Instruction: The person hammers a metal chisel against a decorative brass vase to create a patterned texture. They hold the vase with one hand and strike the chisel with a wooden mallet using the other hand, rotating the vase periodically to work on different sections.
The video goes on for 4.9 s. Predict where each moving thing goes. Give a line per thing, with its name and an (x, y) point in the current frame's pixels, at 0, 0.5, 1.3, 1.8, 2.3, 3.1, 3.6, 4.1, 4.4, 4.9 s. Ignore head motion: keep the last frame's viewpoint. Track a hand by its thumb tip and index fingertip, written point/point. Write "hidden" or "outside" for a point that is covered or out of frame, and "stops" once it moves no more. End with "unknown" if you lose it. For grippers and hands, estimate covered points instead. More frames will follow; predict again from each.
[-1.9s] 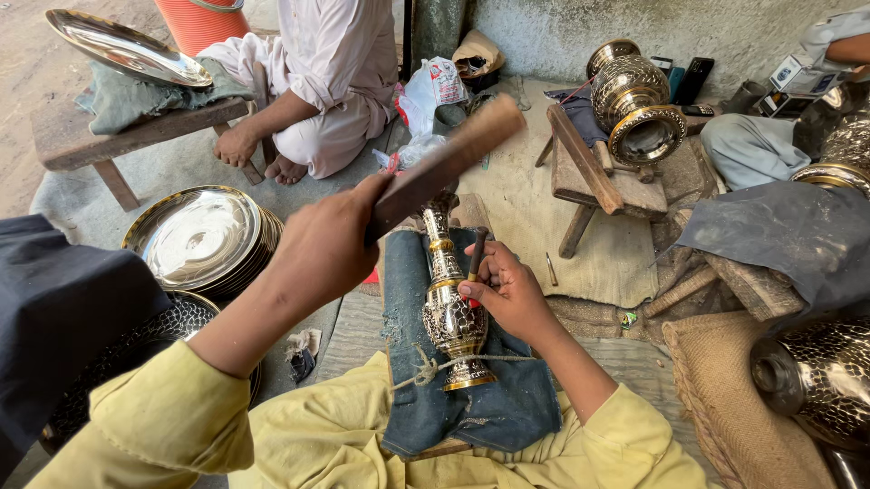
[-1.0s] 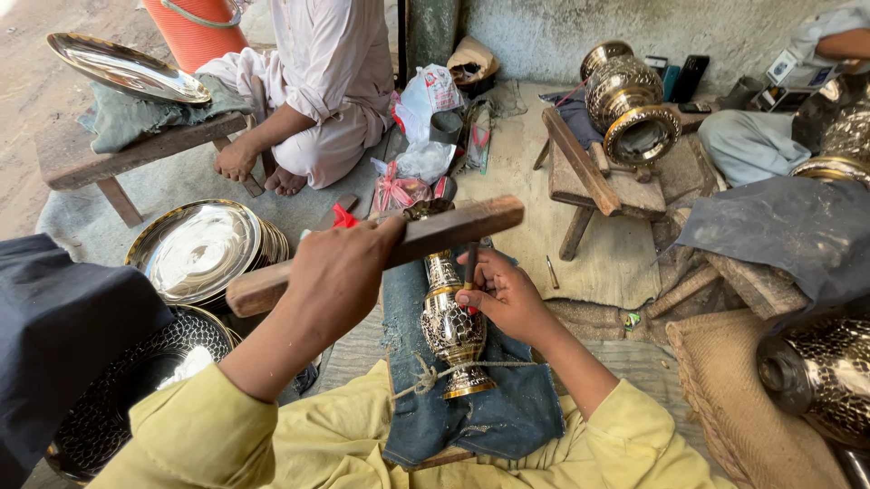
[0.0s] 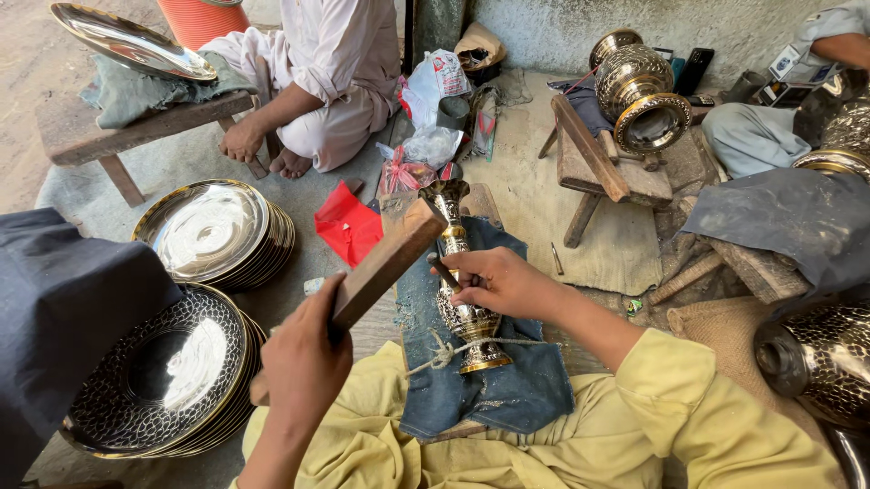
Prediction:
wooden stick mallet: (353, 299) (329, 283) (335, 294) (340, 315) (352, 306) (372, 271) (368, 243) (357, 266) (337, 290) (384, 273)
metal chisel: (449, 277) (440, 278) (438, 279) (438, 279) (439, 278) (453, 262) (453, 257) (456, 258) (457, 259) (453, 271)
left hand: (340, 332)/(338, 278) (353, 309)/(323, 269) (357, 321)/(328, 278) (350, 326)/(341, 286) (339, 335)/(335, 289) (350, 301)/(362, 253) (356, 273)/(370, 220) (344, 293)/(355, 227) (318, 313)/(337, 248) (364, 302)/(369, 233)
right hand: (453, 301)/(434, 262) (448, 303)/(431, 270) (449, 305)/(430, 272) (450, 306)/(430, 271) (449, 305)/(430, 273) (453, 287)/(451, 245) (450, 285)/(447, 249) (451, 284)/(447, 250) (451, 284)/(446, 248) (449, 291)/(443, 256)

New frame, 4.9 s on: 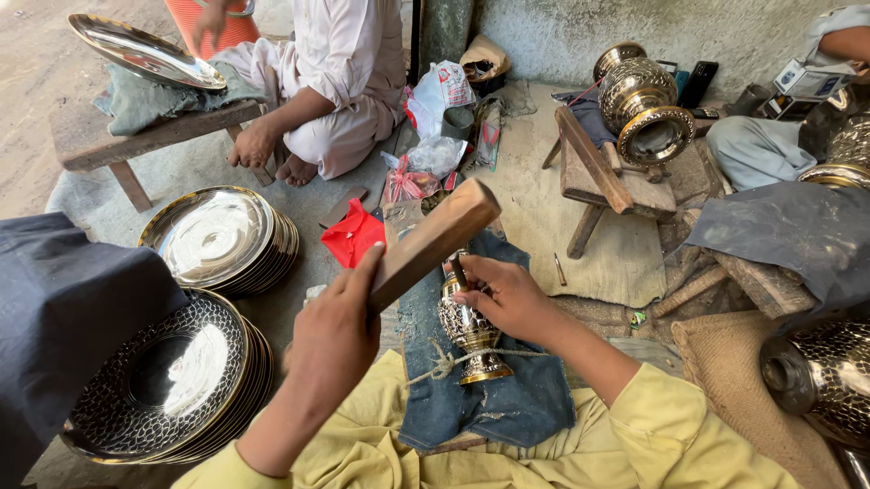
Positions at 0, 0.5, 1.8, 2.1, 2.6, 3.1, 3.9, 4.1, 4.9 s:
wooden stick mallet: (390, 278) (402, 273) (395, 220) (384, 249) (384, 220) (370, 210) (369, 215) (374, 241) (362, 304)
metal chisel: (459, 277) (472, 255) (470, 259) (469, 259) (466, 259) (466, 260) (462, 262) (461, 260) (460, 268)
left hand: (370, 307)/(376, 239) (403, 320)/(396, 269) (355, 258)/(381, 206) (355, 277)/(380, 218) (364, 277)/(374, 207) (376, 272)/(369, 205) (375, 278)/(364, 216) (360, 282)/(360, 222) (330, 344)/(338, 283)
right hand: (455, 297)/(450, 262) (463, 283)/(463, 246) (462, 284)/(463, 250) (462, 282)/(462, 247) (462, 288)/(457, 252) (462, 288)/(455, 254) (465, 290)/(449, 257) stops

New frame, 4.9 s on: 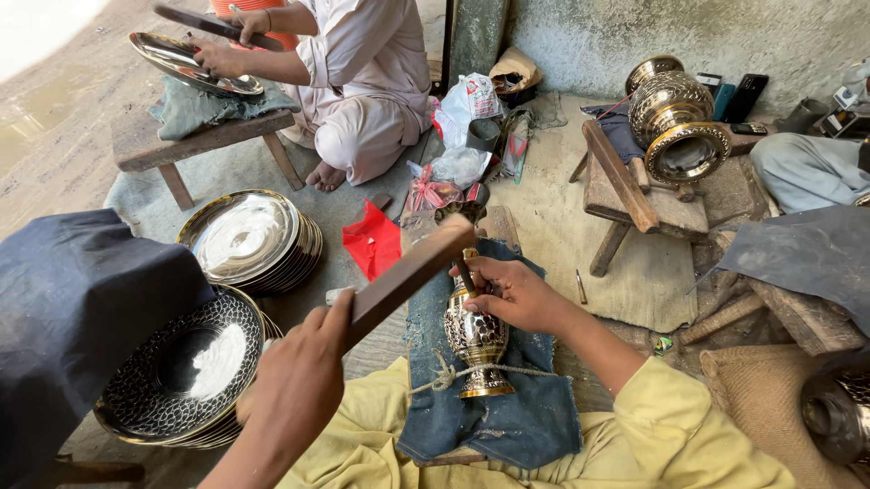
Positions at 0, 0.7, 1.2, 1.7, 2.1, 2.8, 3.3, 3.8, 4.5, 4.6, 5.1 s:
wooden stick mallet: (364, 310) (262, 432) (300, 424) (332, 377) (341, 374) (328, 277) (337, 304) (349, 299) (343, 327) (345, 321) (345, 373)
metal chisel: (466, 278) (722, 479) (715, 480) (601, 374) (487, 272) (462, 276) (462, 276) (461, 277) (461, 279) (459, 279) (453, 281)
left hand: (331, 347)/(343, 288) (290, 442)/(285, 436) (334, 451)/(320, 430) (347, 408)/(331, 387) (350, 408)/(334, 357) (329, 312)/(327, 248) (337, 320)/(333, 253) (339, 335)/(339, 265) (345, 347)/(335, 272) (342, 346)/(338, 272) (339, 380)/(354, 311)
right hand: (469, 306)/(453, 273) (687, 478)/(714, 454) (674, 477)/(696, 451) (586, 389)/(592, 360) (480, 301)/(476, 267) (463, 306)/(452, 275) (465, 304)/(451, 277) (468, 308)/(450, 281) (467, 309)/(449, 286) (467, 309)/(449, 288) (465, 312)/(442, 290)

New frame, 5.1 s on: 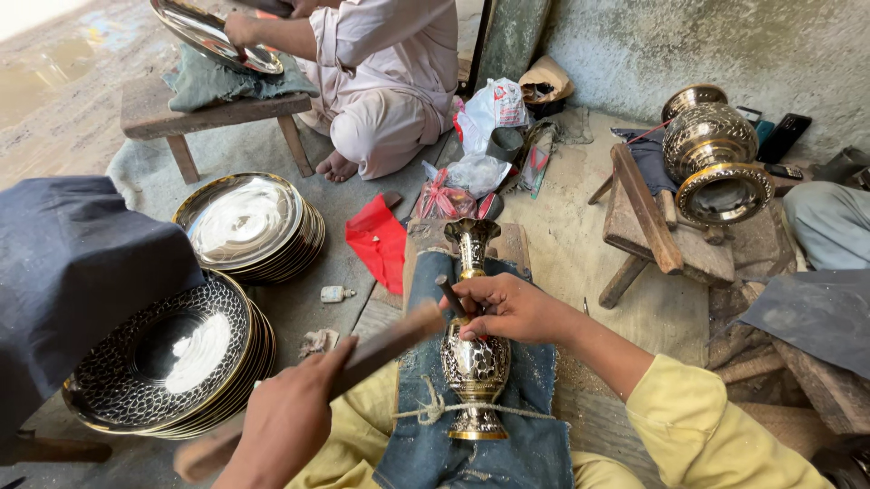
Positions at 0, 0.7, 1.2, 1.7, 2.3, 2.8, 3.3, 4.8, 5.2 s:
wooden stick mallet: (326, 384) (332, 357) (307, 304) (364, 269) (367, 275) (343, 311) (361, 298) (432, 344) (407, 308)
metal chisel: (455, 303) (486, 294) (495, 294) (493, 294) (491, 297) (487, 301) (487, 302) (536, 279) (523, 294)
left hand: (319, 391)/(345, 318) (323, 376)/(343, 310) (330, 301)/(363, 265) (346, 295)/(374, 241) (340, 309)/(380, 242) (343, 322)/(369, 249) (342, 332)/(365, 260) (450, 371)/(436, 318) (420, 349)/(410, 296)
right hand: (463, 339)/(442, 310) (479, 324)/(471, 286) (483, 328)/(483, 285) (483, 329)/(480, 288) (483, 333)/(477, 295) (484, 336)/(475, 300) (483, 337)/(472, 301) (514, 285)/(533, 266) (497, 317)/(513, 288)

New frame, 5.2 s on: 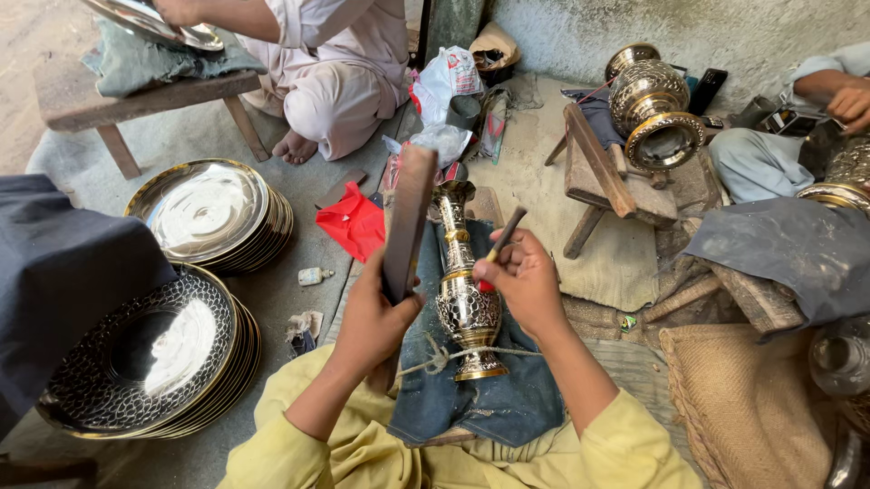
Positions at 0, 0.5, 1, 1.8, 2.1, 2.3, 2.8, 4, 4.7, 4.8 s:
wooden stick mallet: (398, 269) (347, 297) (365, 235) (366, 240) (334, 269) (337, 272) (354, 257) (338, 278) (358, 265) (350, 247)
metal chisel: (500, 243) (482, 261) (483, 258) (476, 258) (472, 258) (471, 259) (470, 260) (465, 258) (513, 273) (514, 272)
left hand: (415, 304)/(399, 258) (347, 301)/(380, 251) (334, 259)/(368, 201) (338, 269)/(367, 210) (335, 276)/(359, 212) (337, 282)/(358, 217) (333, 294)/(354, 225) (333, 292)/(344, 233) (389, 259)/(405, 238) (395, 252)/(406, 232)
right hand: (480, 266)/(490, 240) (470, 288)/(478, 245) (471, 287)/(480, 249) (467, 288)/(470, 254) (465, 286)/(466, 248) (466, 286)/(466, 248) (465, 288)/(461, 256) (465, 287)/(463, 247) (488, 292)/(508, 265) (489, 290)/(509, 264)

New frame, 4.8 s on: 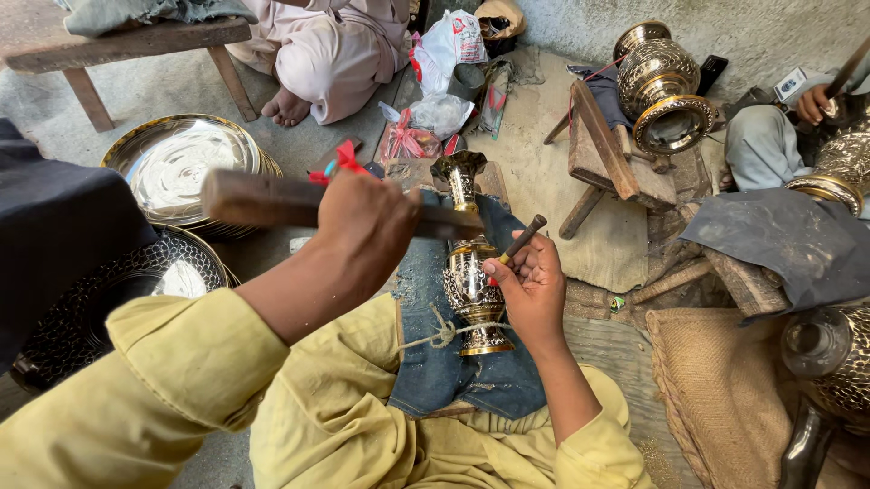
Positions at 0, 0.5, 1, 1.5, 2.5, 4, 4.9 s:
wooden stick mallet: (353, 208) (415, 193) (395, 207) (396, 199) (338, 244) (377, 211) (412, 217)
metal chisel: (517, 244) (516, 243) (511, 243) (507, 242) (493, 240) (526, 266) (519, 268)
left hand: (401, 215)/(412, 197) (429, 194)/(456, 155) (415, 199)/(453, 151) (403, 204)/(441, 164) (357, 242)/(385, 209) (427, 222)/(434, 201) (465, 229)/(474, 201)
right hand: (490, 262)/(512, 236) (488, 261)/(507, 235) (485, 263)/(504, 234) (483, 264)/(499, 234) (480, 265)/(483, 232) (493, 278)/(521, 256) (490, 277)/(513, 258)

